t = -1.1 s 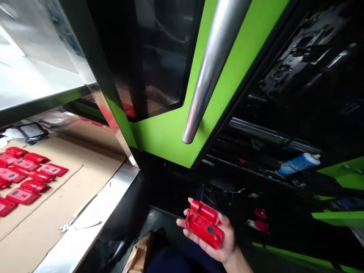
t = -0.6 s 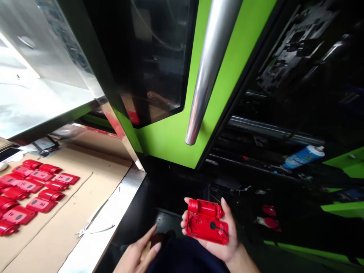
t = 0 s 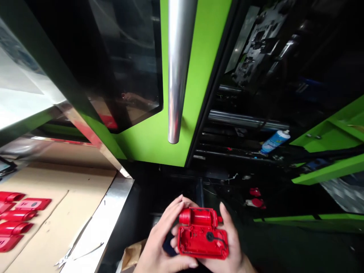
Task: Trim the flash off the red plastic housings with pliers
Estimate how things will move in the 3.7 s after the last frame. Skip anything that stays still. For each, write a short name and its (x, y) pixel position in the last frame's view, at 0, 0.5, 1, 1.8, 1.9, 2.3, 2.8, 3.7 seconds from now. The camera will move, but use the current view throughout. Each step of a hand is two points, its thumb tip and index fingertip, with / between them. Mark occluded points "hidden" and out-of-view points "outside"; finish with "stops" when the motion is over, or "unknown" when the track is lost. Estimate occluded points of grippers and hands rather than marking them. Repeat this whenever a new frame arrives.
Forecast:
red plastic housing: (202, 234) (215, 232) (206, 233) (205, 240) (204, 243) (202, 246) (200, 247) (199, 240)
left hand: (194, 270)/(181, 205) (204, 261)/(198, 204) (201, 272)/(190, 208) unknown
right hand: (220, 203)/(186, 203) (243, 221)/(197, 201) (233, 217)/(190, 206) (232, 224)/(191, 211) (226, 225)/(189, 215) (220, 236)/(192, 225) (222, 248)/(186, 217) (218, 238)/(185, 211)

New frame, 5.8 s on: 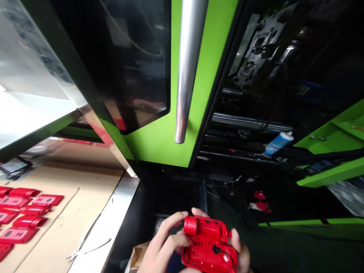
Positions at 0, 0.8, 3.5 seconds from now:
red plastic housing: (209, 244) (190, 230) hidden
right hand: (236, 227)/(194, 213) (200, 210)/(179, 214) unknown

